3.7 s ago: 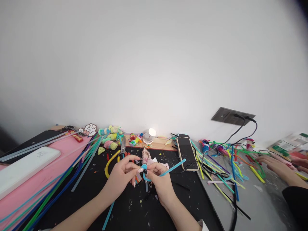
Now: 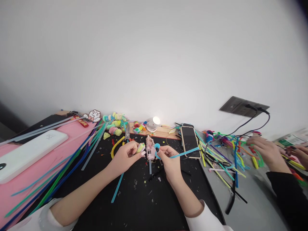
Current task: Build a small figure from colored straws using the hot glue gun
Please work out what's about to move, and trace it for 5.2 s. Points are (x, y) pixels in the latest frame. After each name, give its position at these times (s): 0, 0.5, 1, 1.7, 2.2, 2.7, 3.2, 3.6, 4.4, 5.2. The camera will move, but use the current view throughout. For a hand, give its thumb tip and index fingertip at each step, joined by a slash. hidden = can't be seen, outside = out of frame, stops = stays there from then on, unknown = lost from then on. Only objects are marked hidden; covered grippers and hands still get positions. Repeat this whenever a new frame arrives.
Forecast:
light blue pipe cleaner with coiled end: (172, 157) (171, 157) (166, 158) (166, 159) (167, 157) (167, 158) (167, 158) stops
multicolored bundle of short pipe cleaners: (141, 148) (142, 150) (141, 153) (140, 154) (139, 148) (141, 156) stops
left hand: (142, 152)/(131, 155) (143, 154)/(134, 154) (142, 155)/(145, 151) (142, 156)/(146, 153) (142, 151)/(140, 144) (145, 159)/(139, 156) (147, 161)/(145, 157) (147, 162)/(147, 162) (142, 156)/(145, 158) (144, 163)/(152, 150)
right hand: (156, 150)/(159, 151) (155, 150)/(158, 151) (151, 156)/(152, 158) (150, 158)/(151, 160) (151, 155)/(151, 157) (151, 155)/(152, 157) (151, 156)/(152, 158) (151, 156)/(151, 158) (150, 159)/(151, 160) (148, 161)/(150, 162)

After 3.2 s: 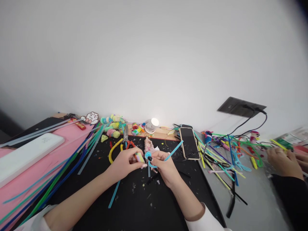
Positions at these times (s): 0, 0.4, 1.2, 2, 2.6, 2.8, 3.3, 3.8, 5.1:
multicolored bundle of short pipe cleaners: (140, 157) (140, 160) (138, 157) (140, 157) (140, 158) (140, 158) (140, 159) (140, 166) (139, 168)
left hand: (145, 163)/(143, 159) (145, 164)/(145, 164) (140, 158)/(143, 160) (142, 165)/(150, 152) (143, 163)/(151, 152) (143, 163)/(151, 152) (144, 162)/(151, 153) (143, 159)/(149, 155) (139, 149)/(143, 154)
right hand: (149, 158)/(150, 159) (149, 158)/(150, 160) (148, 161)/(150, 162) (146, 163)/(148, 164) (146, 164)/(148, 165) (146, 164)/(148, 165) (146, 164)/(147, 164) (147, 161)/(149, 162) (147, 161)/(149, 162)

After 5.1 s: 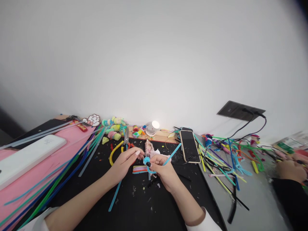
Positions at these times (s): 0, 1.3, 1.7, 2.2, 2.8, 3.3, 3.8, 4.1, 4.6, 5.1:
light blue pipe cleaner with coiled end: (164, 164) (162, 166) (163, 164) (160, 153) (161, 149) (158, 146) (163, 149) (158, 145) (142, 130) (139, 128)
pink hot glue gun: (149, 150) (149, 150) (149, 150) (149, 150) (149, 150) (149, 150) (149, 150) (149, 150) (150, 155) (160, 152)
left hand: (139, 152)/(144, 157) (146, 163)/(145, 163) (143, 156)/(142, 155) (145, 159)/(143, 154) (144, 157)/(140, 157) (144, 157)/(139, 156) (148, 168)/(143, 168) (144, 158)/(141, 156) (140, 152)/(136, 148) (138, 149)/(133, 147)
right hand: (147, 164)/(149, 165) (144, 166)/(147, 166) (148, 160)/(149, 160) (153, 157)/(154, 159) (157, 155)/(157, 155) (150, 160)/(150, 159) (156, 154)/(159, 162) (160, 155)/(157, 154) (161, 164)/(155, 151) (157, 157)/(155, 154)

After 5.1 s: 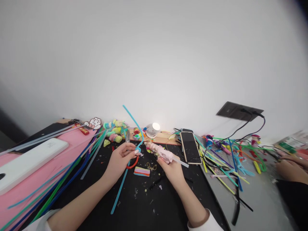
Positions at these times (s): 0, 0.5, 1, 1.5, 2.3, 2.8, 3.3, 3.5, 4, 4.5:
light blue pipe cleaner with coiled end: (141, 130) (142, 130) (143, 130) (139, 129) (140, 129) (136, 128) (151, 135) (162, 156) (167, 160) (164, 165)
pink hot glue gun: (162, 153) (159, 154) (158, 154) (159, 153) (159, 154) (159, 154) (154, 155) (156, 153) stops
left hand: (139, 150)/(135, 148) (140, 151)/(136, 148) (139, 151)/(135, 148) (138, 149)/(134, 147) (138, 150)/(134, 148) (136, 148)/(133, 146) (143, 158)/(140, 155) (146, 167)/(146, 165) (144, 161)/(142, 157) (145, 157)/(139, 152)
right hand: (159, 158)/(157, 156) (155, 161)/(152, 151) (156, 161)/(153, 151) (156, 160)/(153, 152) (156, 160)/(153, 152) (158, 159)/(155, 156) (159, 160)/(158, 147) (156, 159)/(155, 156) (157, 159)/(157, 165) (153, 163)/(154, 171)

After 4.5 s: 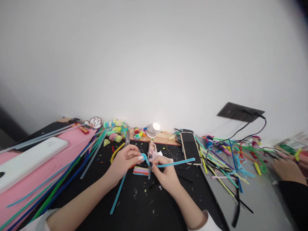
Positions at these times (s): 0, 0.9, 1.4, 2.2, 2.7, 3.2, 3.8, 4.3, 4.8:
light blue pipe cleaner with coiled end: (164, 166) (153, 170) (144, 157) (150, 167) (158, 170) (161, 167) stops
right hand: (153, 164)/(154, 171) (148, 166)/(146, 174) (138, 154)/(136, 151) (149, 166)/(147, 171) (149, 165)/(147, 168) (146, 164)/(148, 169) (148, 164)/(149, 168) (148, 164)/(146, 165) (148, 163)/(146, 164)

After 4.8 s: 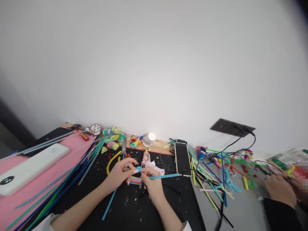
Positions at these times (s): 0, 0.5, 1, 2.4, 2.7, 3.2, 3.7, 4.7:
left hand: (138, 170)/(136, 166) (138, 170)/(137, 165) (137, 171)/(138, 165) (136, 169)/(138, 164) (135, 171)/(138, 170) (136, 171)/(138, 169) (136, 171)/(137, 170) (136, 170)/(136, 173)

